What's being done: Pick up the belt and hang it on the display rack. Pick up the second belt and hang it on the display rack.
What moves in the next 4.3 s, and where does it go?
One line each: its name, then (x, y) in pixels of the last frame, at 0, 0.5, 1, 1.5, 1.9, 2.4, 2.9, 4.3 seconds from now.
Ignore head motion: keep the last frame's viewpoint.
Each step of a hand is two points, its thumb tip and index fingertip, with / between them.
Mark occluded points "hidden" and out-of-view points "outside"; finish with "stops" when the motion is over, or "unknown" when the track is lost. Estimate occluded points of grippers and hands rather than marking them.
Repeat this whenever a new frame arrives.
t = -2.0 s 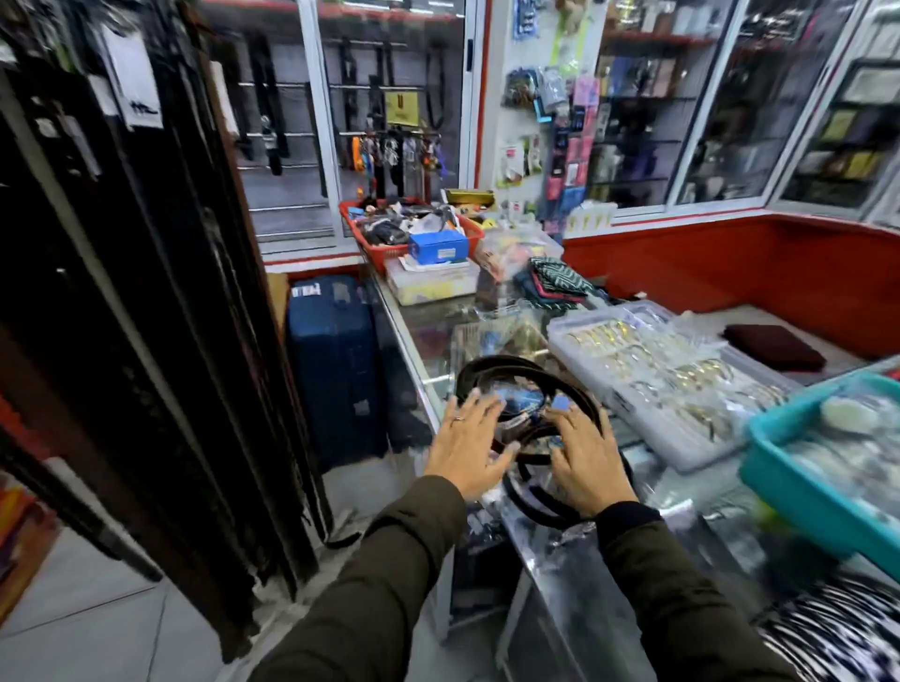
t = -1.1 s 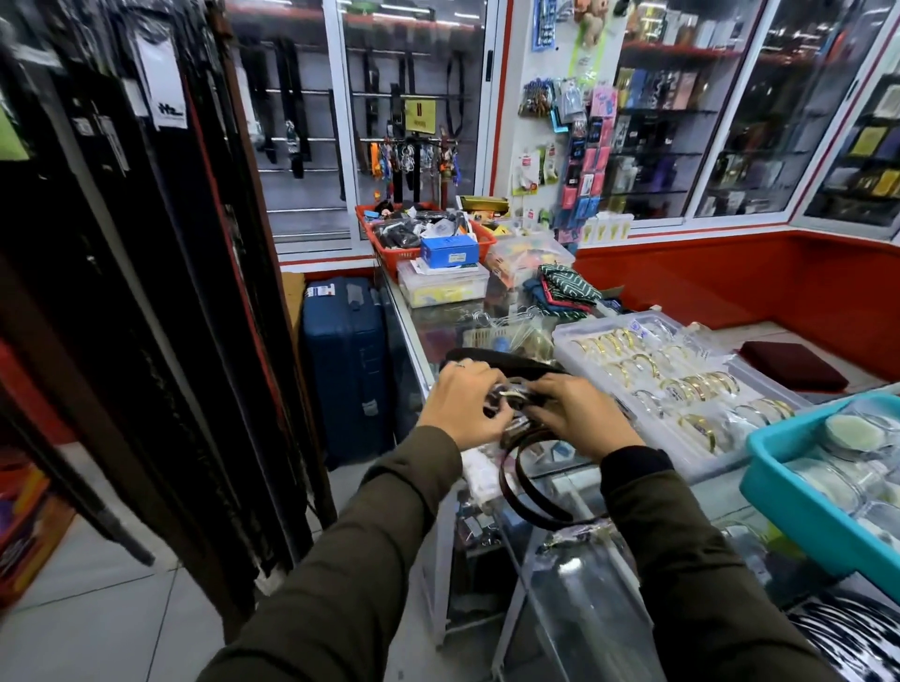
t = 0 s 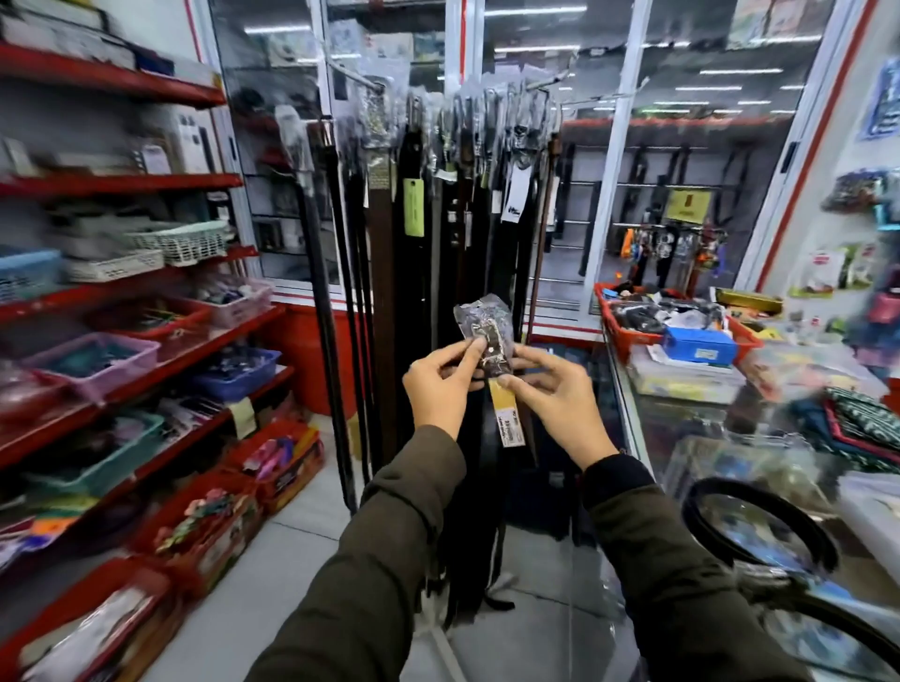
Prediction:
dark belt with wrapped silver buckle and yellow tag: (489, 443) (426, 368) (355, 280) (356, 284) (373, 316) stops
black belt with silver buckle and yellow-white tag: (827, 630) (827, 630) (827, 630) (827, 630) (827, 630) (827, 630) (827, 630) (606, 576)
left hand: (481, 347)/(476, 344) (409, 273)/(406, 251) (316, 105)/(316, 99) (333, 124)/(338, 125) (343, 160)/(322, 118) (446, 327)/(441, 281) (631, 516)/(637, 468) (588, 555)/(600, 542)
right hand: (502, 380)/(509, 346) (426, 268)/(428, 256) (343, 109)/(348, 101) (357, 129)/(363, 125) (395, 169)/(387, 140) (477, 313)/(493, 273) (684, 534)/(698, 496) (613, 602)/(607, 590)

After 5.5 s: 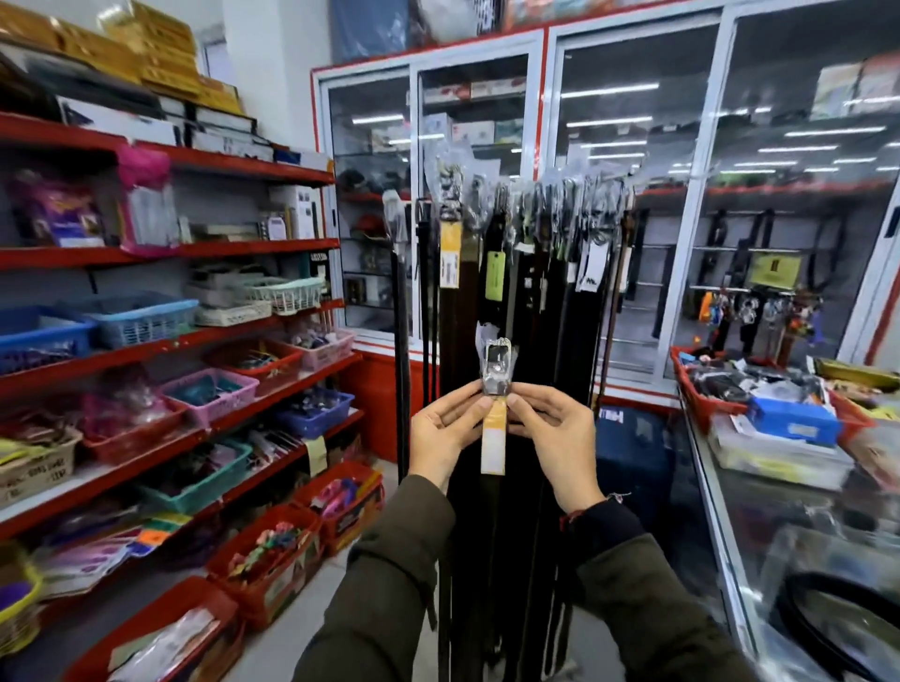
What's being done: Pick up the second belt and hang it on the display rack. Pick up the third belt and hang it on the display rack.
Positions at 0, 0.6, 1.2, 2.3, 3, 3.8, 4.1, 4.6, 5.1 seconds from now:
black belt with silver buckle and yellow-white tag: (492, 506) (451, 353) (445, 339) (469, 329) stops
black belt with wrapped buckle and orange tag: (841, 626) (841, 626) (841, 626) (841, 626) (879, 641) (703, 539) (657, 517) (615, 510) (618, 416)
left hand: (487, 407)/(484, 385) (441, 221)/(438, 207) (440, 217)/(439, 213) (656, 478)/(661, 431) outside/(841, 648) (699, 534)/(696, 505) (645, 488)/(625, 467) (609, 397)/(598, 386) (606, 316)/(599, 306)
right hand: (512, 400)/(511, 387) (454, 229)/(463, 206) (457, 226)/(463, 214) (695, 485)/(711, 451) outside (719, 566)/(715, 568) (661, 510)/(650, 494) (625, 453)/(626, 414) (632, 314)/(635, 292)

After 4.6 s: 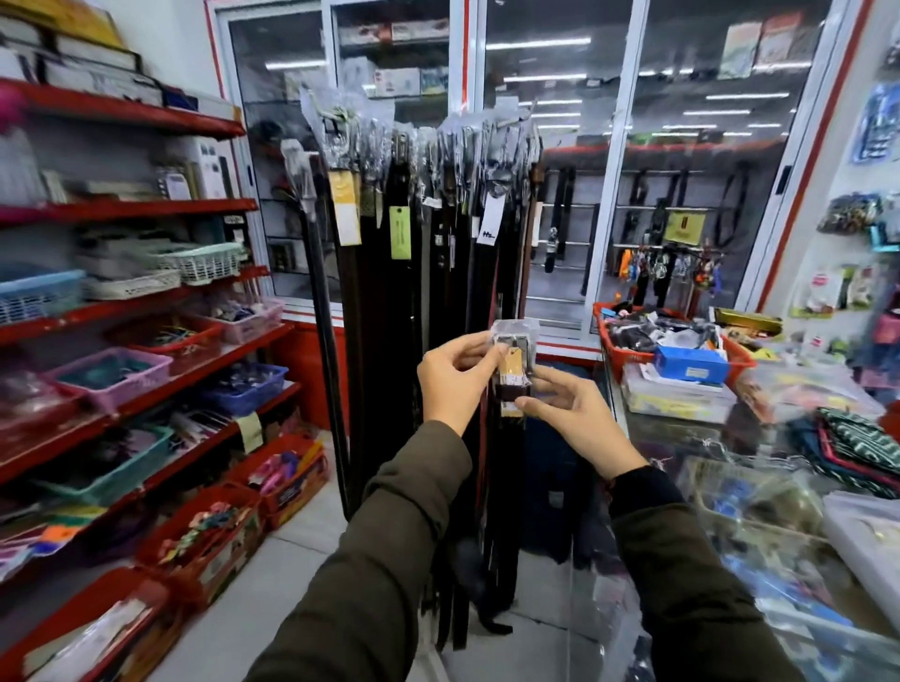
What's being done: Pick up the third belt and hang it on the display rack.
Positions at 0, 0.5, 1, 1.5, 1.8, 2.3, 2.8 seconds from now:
black belt with wrapped buckle and orange tag: (509, 457) (509, 367) (531, 298) (516, 306) (507, 298) stops
left hand: (503, 350)/(494, 339) (497, 267)/(493, 258) (530, 162)/(522, 160) (504, 187)/(499, 186) (508, 197)/(510, 156) (500, 225)/(498, 173) (394, 222)/(376, 168)
right hand: (519, 402)/(524, 366) (522, 265)/(525, 243) (550, 158)/(552, 155) (535, 187)/(535, 181) (539, 214)/(547, 172) (509, 227)/(517, 177) (429, 236)/(444, 187)

